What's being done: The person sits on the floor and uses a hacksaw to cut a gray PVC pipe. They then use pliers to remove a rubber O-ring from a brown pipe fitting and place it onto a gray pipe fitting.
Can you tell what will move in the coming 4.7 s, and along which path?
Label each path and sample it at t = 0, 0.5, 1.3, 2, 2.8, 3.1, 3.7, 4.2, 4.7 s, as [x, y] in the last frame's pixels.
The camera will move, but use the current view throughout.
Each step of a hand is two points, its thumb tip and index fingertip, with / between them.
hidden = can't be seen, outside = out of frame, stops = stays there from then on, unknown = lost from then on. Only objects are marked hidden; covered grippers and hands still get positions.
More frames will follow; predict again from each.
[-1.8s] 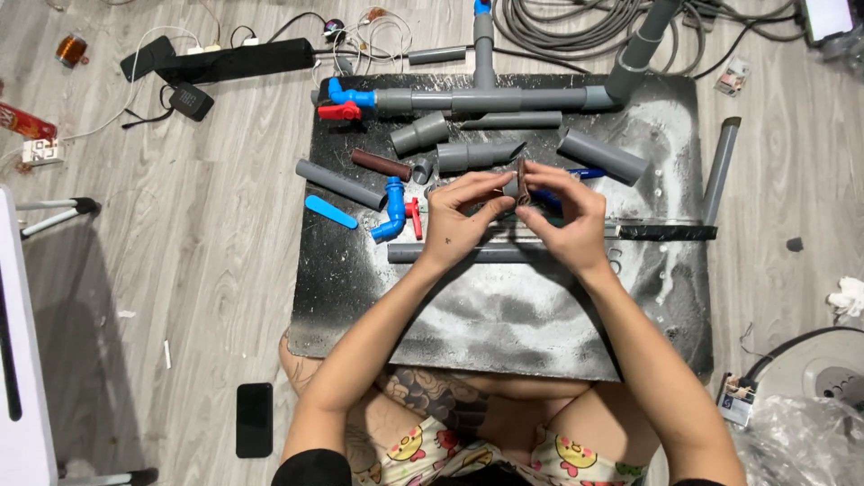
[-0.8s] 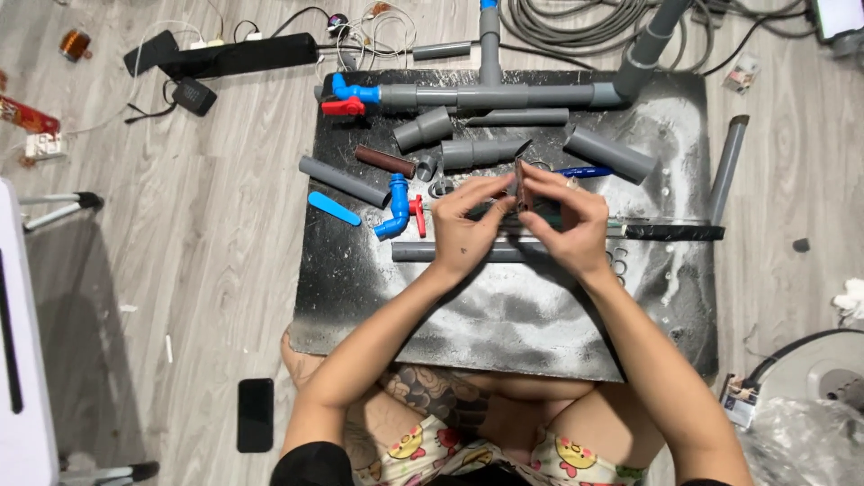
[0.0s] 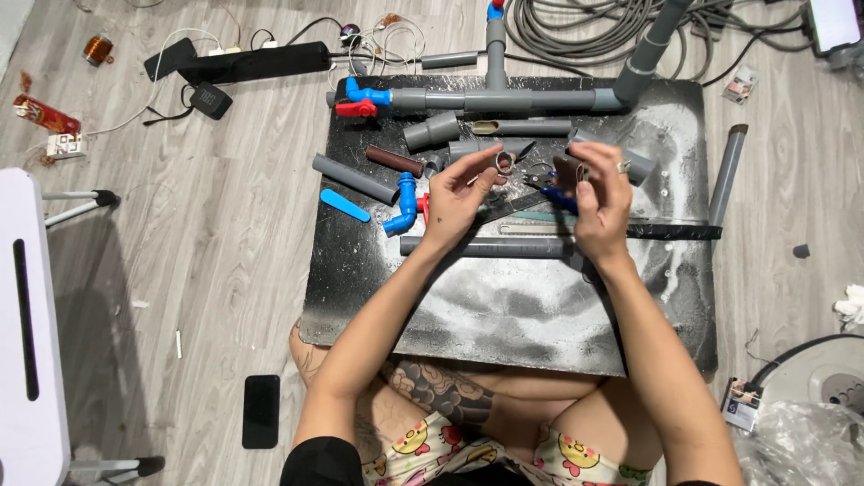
small gray PVC pipe piece: [504, 162] [508, 175] [502, 174] [508, 179] [519, 192] [519, 196] [516, 185] [519, 190] [526, 195]
folded brown sandpaper: [567, 175] [536, 186] [528, 188] [522, 193] [535, 195] [555, 204] [575, 201] [558, 204] [561, 212]
left hand: [495, 170]/[497, 144] [504, 177]/[509, 157] [507, 191]/[504, 155] [516, 191]/[513, 169] [524, 200]/[519, 176] [527, 203]/[520, 176] [525, 195]/[515, 169] [521, 196]/[522, 175] [526, 201]/[529, 189]
right hand: [583, 180]/[572, 153] [522, 210]/[542, 170] [511, 212]/[545, 170] [516, 221]/[525, 188] [530, 200]/[545, 182] [526, 200]/[530, 187] [540, 191]/[543, 186] [525, 196]/[527, 186] [532, 205]/[532, 201]

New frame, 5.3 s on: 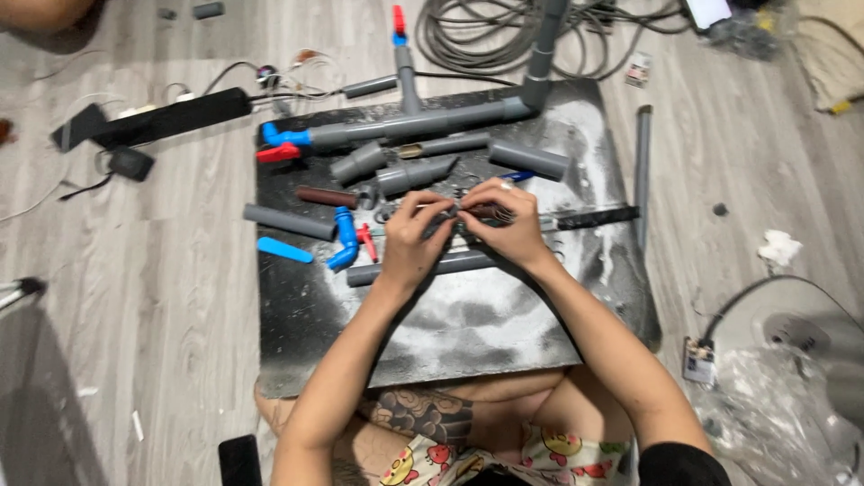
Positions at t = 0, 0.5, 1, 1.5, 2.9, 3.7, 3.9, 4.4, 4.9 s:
right hand: [459, 212]/[461, 208] [450, 216]/[455, 206] [454, 215]/[455, 210] [458, 214]/[459, 212] [460, 199]/[461, 191] [466, 201]/[467, 206] [456, 208]/[459, 212] [451, 214]/[451, 214] [461, 215]/[462, 218]

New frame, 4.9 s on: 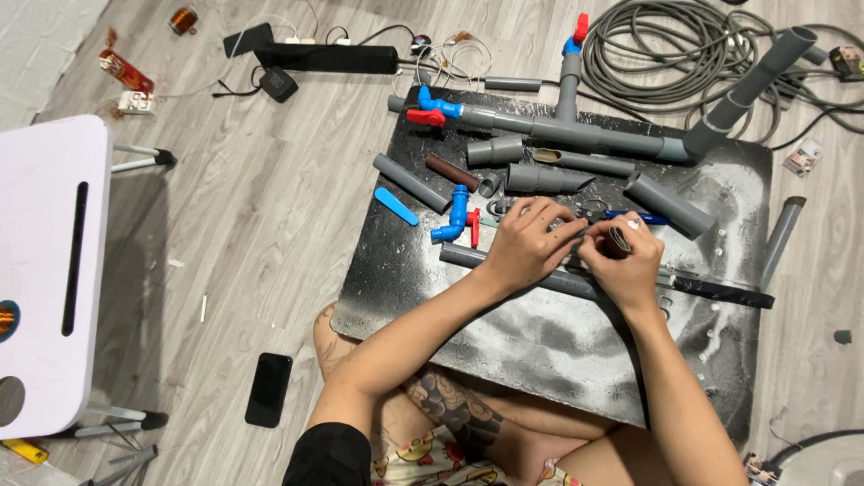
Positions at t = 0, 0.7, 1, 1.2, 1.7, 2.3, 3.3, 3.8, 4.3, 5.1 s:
folded brown sandpaper: [614, 242] [631, 242] [627, 241] [622, 243] [617, 244] [630, 242] [623, 233] [596, 225] stops
left hand: [579, 234]/[583, 224] [581, 225]/[581, 204] [584, 225]/[584, 204] [583, 227]/[587, 207] [586, 234]/[591, 222] [582, 225]/[583, 204] [582, 221]/[585, 194] [584, 227]/[581, 205] [581, 222]/[574, 202] [588, 232]/[584, 217]
right hand: [589, 235]/[590, 238] [602, 224]/[610, 217] [600, 225]/[597, 221] [593, 227]/[592, 224] [589, 234]/[593, 237] [610, 223]/[605, 233] [619, 229]/[614, 204] [590, 233]/[596, 210] [584, 238]/[590, 210] [584, 239]/[591, 209]

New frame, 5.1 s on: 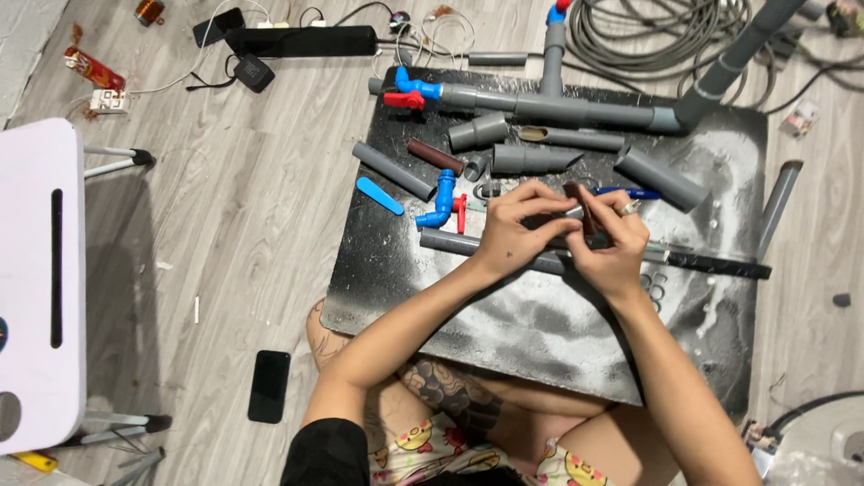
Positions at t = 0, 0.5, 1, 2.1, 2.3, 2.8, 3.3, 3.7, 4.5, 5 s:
small gray PVC pipe piece: [574, 212] [570, 206] [563, 193] [562, 196] [560, 196] stops
left hand: [576, 214]/[571, 198] [574, 214]/[571, 194] [566, 201]/[561, 181] [567, 204]/[562, 184] [566, 203]/[560, 185] [562, 201]/[558, 184] stops

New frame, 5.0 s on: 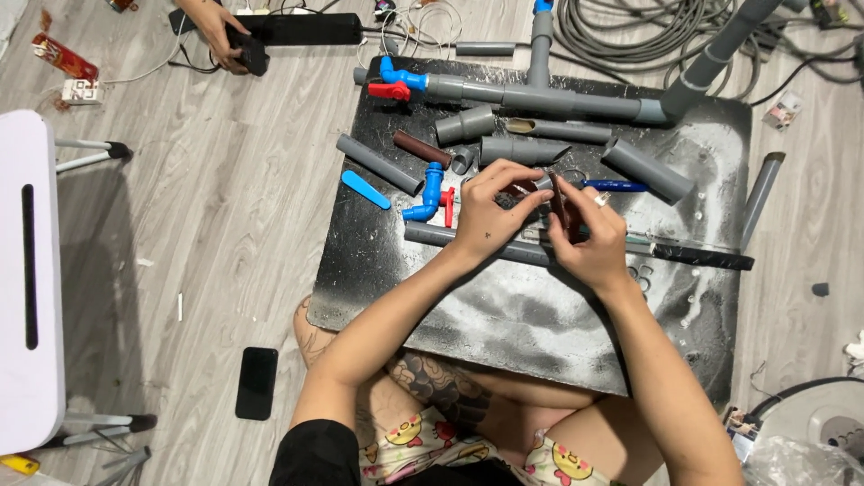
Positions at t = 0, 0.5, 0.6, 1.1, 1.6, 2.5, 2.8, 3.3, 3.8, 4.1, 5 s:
small gray PVC pipe piece: [544, 184] [544, 182] [545, 179] [542, 180] [544, 177] [546, 174] [552, 179] [568, 199] [574, 200] [567, 204] [553, 178]
left hand: [548, 189]/[542, 174] [548, 186]/[543, 170] [549, 186]/[543, 169] [546, 185]/[543, 169] [548, 185]/[543, 168] [551, 181]/[547, 164] [554, 188]/[552, 169] [568, 206]/[565, 186] [573, 207]/[569, 189] [570, 210]/[563, 192] [562, 195]/[557, 179]

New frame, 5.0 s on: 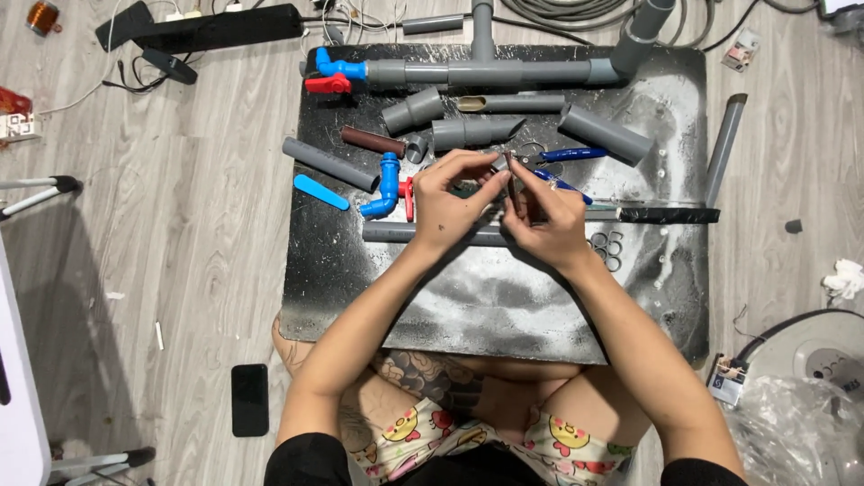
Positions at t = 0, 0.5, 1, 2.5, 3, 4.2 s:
small gray PVC pipe piece: [499, 163] [505, 170] [513, 176] [505, 173] [506, 169] [519, 179]

